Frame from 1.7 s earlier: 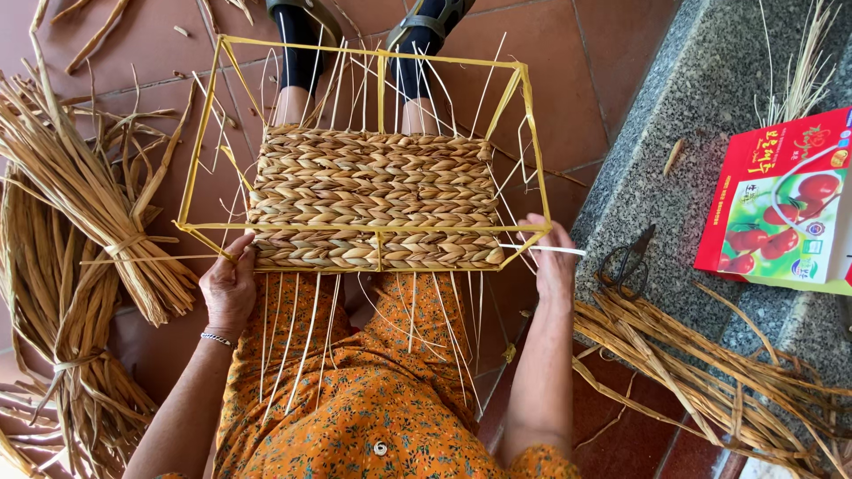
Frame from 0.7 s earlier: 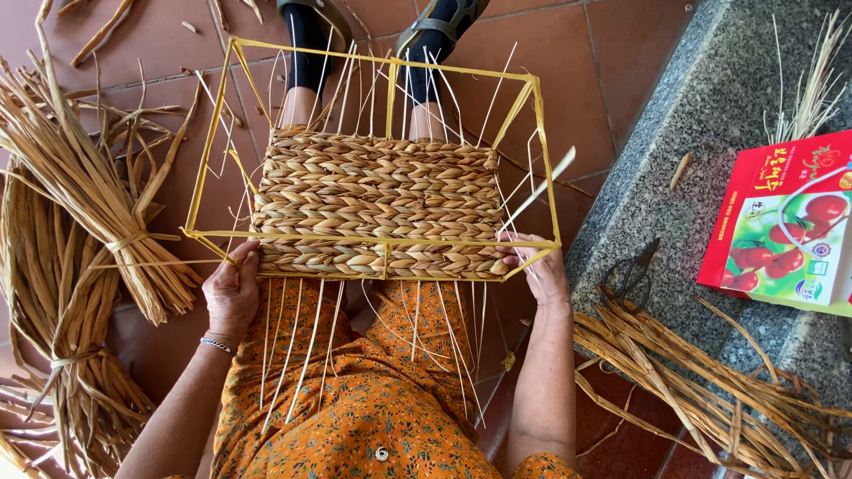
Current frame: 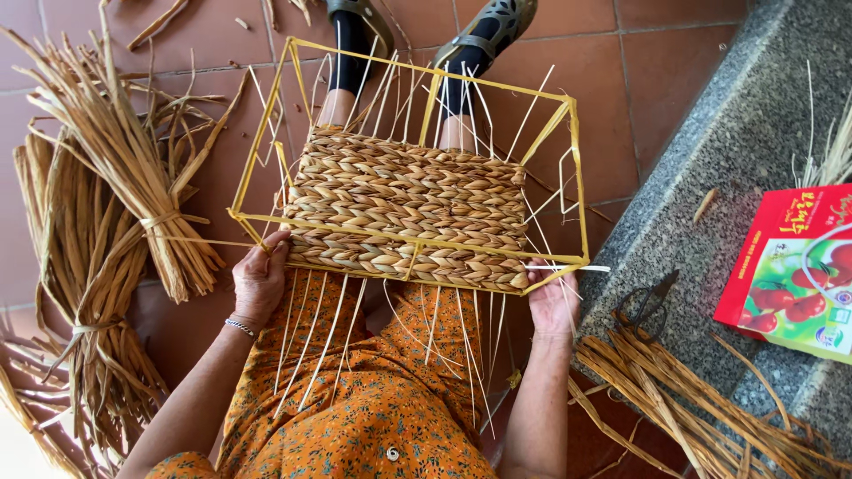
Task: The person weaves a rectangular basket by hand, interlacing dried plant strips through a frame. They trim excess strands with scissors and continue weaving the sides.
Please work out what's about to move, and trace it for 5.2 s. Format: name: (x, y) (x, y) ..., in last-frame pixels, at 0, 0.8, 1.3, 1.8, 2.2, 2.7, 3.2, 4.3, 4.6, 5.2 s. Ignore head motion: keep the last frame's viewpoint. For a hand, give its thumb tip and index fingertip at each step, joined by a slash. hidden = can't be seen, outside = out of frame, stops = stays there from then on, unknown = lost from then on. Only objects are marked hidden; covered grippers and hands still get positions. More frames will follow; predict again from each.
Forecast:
partly woven basket with yellow frame: (406, 202) (423, 177) (417, 163) (478, 157) (464, 223) (458, 212) (450, 182) (451, 176) (447, 174) (440, 168)
left hand: (286, 244)/(288, 230) (281, 214)/(272, 197) (277, 194)/(270, 183) (328, 194)/(320, 175) (332, 234)/(332, 235) (332, 213)/(327, 229) (326, 151)/(319, 168) (433, 232)/(444, 213) (455, 239)/(471, 199) (520, 242)/(530, 222)
right hand: (572, 259)/(551, 250) (562, 262)/(568, 237) (562, 234)/(561, 225) (628, 254)/(629, 246) (593, 280)/(572, 269) (594, 252)/(575, 263) (574, 241)/(552, 246) (458, 320)/(462, 316) (528, 282)/(578, 259) (516, 223)/(522, 212)

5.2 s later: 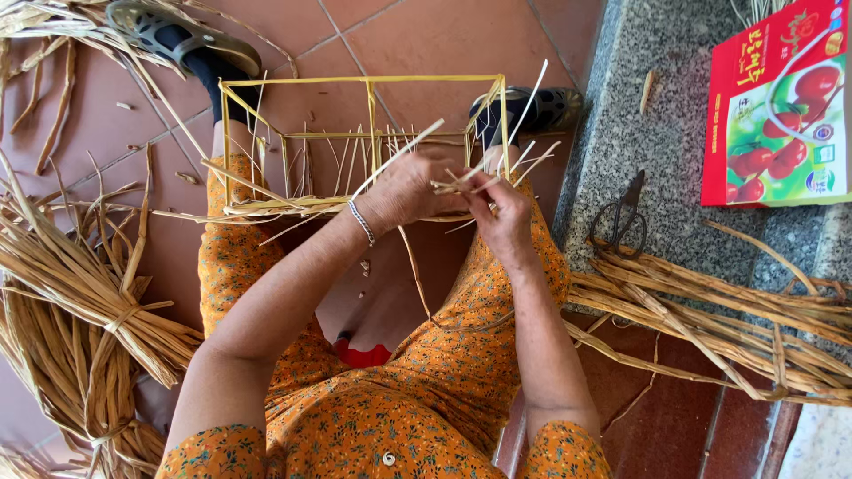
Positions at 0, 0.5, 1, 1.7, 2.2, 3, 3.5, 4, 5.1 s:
left hand: (468, 207)/(469, 184) (464, 188)/(462, 171) (452, 190)/(441, 180) (447, 198)/(444, 190) (416, 221)/(427, 205) (419, 254)/(417, 215) (434, 221)/(453, 215) (446, 203)/(444, 200) (422, 192)/(410, 156)
right hand: (464, 189)/(465, 175) (442, 190)/(443, 176) (443, 200)/(462, 179) (451, 206)/(457, 198) (446, 216)/(450, 210) (450, 216)/(455, 218) (451, 218)/(472, 207) (501, 200)/(513, 197) (484, 206)/(497, 179)

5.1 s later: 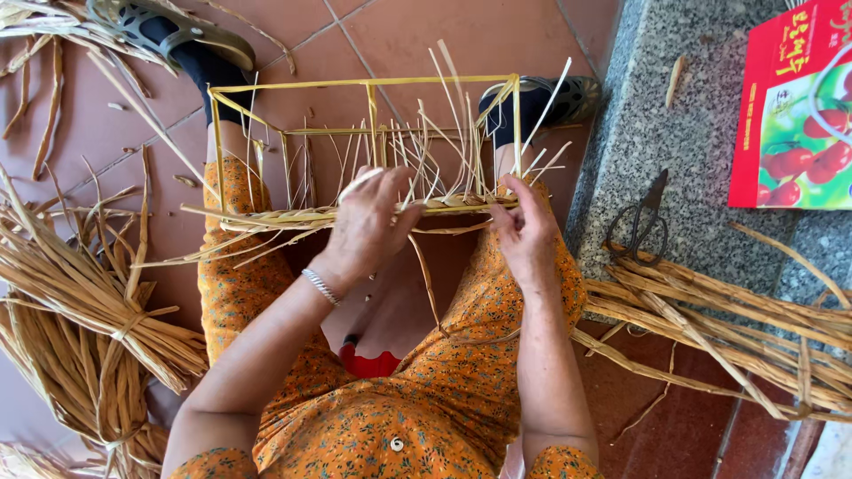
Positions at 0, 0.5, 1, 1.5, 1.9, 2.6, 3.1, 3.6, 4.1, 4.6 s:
partly woven basket with yellow frame: (366, 166) (366, 166) (371, 163) (374, 177) (375, 183) (370, 174) (364, 170) (365, 170) (372, 169) (388, 157)
left hand: (429, 200)/(415, 163) (415, 186)/(409, 170) (405, 164)/(402, 164) (423, 231)/(418, 198) (432, 227)/(427, 192) (423, 217)/(424, 173) (420, 225)/(429, 210) (438, 216)/(448, 199) (451, 209)/(450, 204) (450, 224)/(461, 201)
right hand: (493, 209)/(507, 181) (492, 185)/(503, 185) (533, 173)/(539, 175) (489, 220)/(495, 204) (473, 204)/(470, 203) (451, 206)/(452, 197) (512, 210)/(515, 207) (469, 209)/(470, 197) (472, 210)/(473, 202) (492, 191)/(491, 181)

